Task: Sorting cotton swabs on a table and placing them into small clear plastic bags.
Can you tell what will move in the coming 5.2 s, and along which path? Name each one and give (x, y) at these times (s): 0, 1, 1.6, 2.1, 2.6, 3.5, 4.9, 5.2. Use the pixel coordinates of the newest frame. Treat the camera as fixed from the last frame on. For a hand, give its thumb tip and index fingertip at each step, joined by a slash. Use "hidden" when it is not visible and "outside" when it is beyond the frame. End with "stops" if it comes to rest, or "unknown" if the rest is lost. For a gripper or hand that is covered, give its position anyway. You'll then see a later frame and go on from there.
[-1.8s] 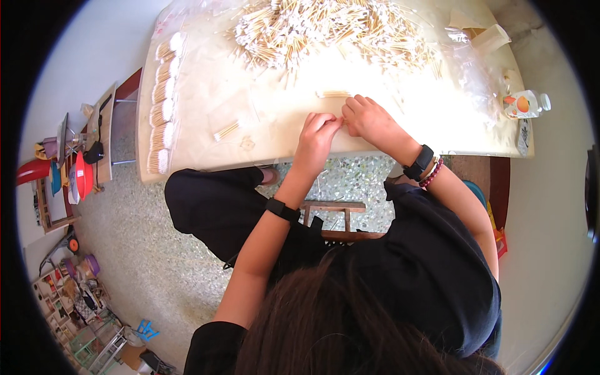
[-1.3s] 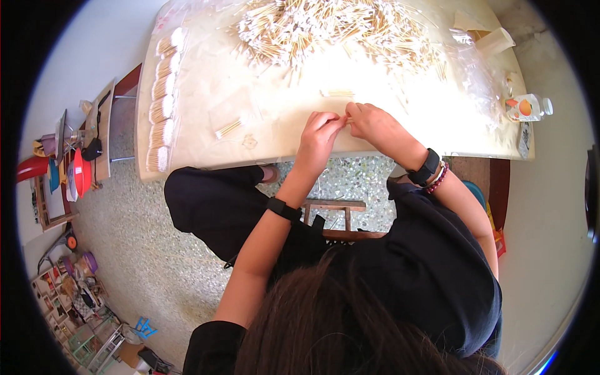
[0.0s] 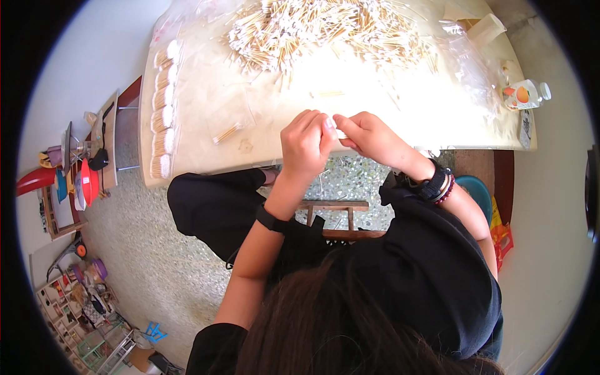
small clear plastic bag with cotton swabs: (226, 131) (231, 134) (300, 136) (308, 132) (315, 137) (322, 135) stops
left hand: (332, 117)/(325, 128) (264, 116)/(253, 111) (342, 131)/(332, 125) (309, 128)/(308, 126) (317, 135)/(316, 130) (324, 133)/(323, 127) (324, 143)/(321, 118) (330, 143)/(324, 123)
right hand: (335, 118)/(354, 147) (340, 115)/(353, 137) (346, 119)/(359, 125) (346, 111)/(355, 112) (338, 116)/(347, 116) (352, 134)/(348, 124) (332, 135)/(331, 132) (335, 136)/(335, 132)

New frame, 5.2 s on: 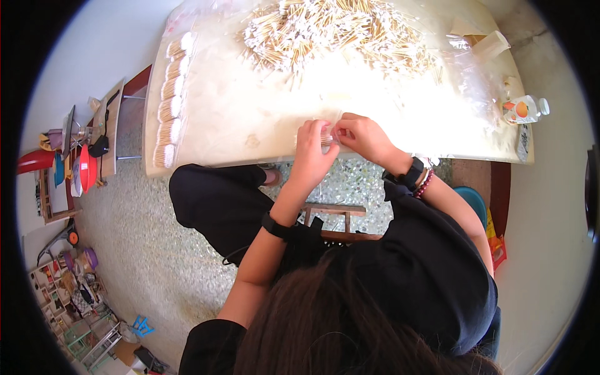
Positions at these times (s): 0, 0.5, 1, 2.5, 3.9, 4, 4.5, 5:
small clear plastic bag with cotton swabs: (327, 137) (307, 133) (265, 129) (249, 127) stops
a few loose cotton swabs: hidden hidden hidden (383, 23) (321, 114) (321, 115) (335, 111) (336, 112)
left hand: (334, 144)/(329, 125) (335, 132)/(335, 120) (286, 122)/(284, 110) (288, 102)/(284, 89) (301, 93)/(312, 108) (304, 94)/(313, 108) (324, 103)/(328, 96) (335, 110)/(334, 106)
right hand: (339, 138)/(339, 134) (351, 126)/(349, 123) (351, 130)/(349, 126) (389, 14)/(388, 14) (327, 128)/(322, 128) (326, 128)/(322, 129) (344, 121)/(340, 115) (358, 128)/(347, 103)

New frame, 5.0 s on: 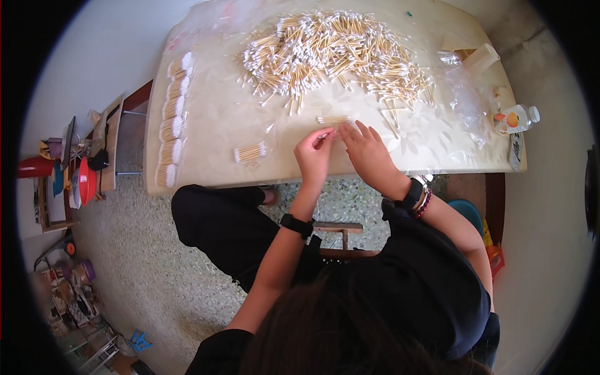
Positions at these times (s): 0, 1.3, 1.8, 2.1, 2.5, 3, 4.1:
flat row of cotton swabs: (334, 120) (338, 125) (337, 125) (337, 125) (336, 127) (337, 127) (337, 136)
left hand: (332, 133)/(331, 128) (338, 148)/(328, 118) (338, 160)/(333, 130) (340, 158)/(333, 127) (339, 145)/(309, 118) (337, 136)/(310, 110) (312, 113)/(314, 98)
right hand: (354, 149)/(343, 126) (344, 153)/(345, 122) (346, 165)/(346, 132) (344, 164)/(348, 129) unknown

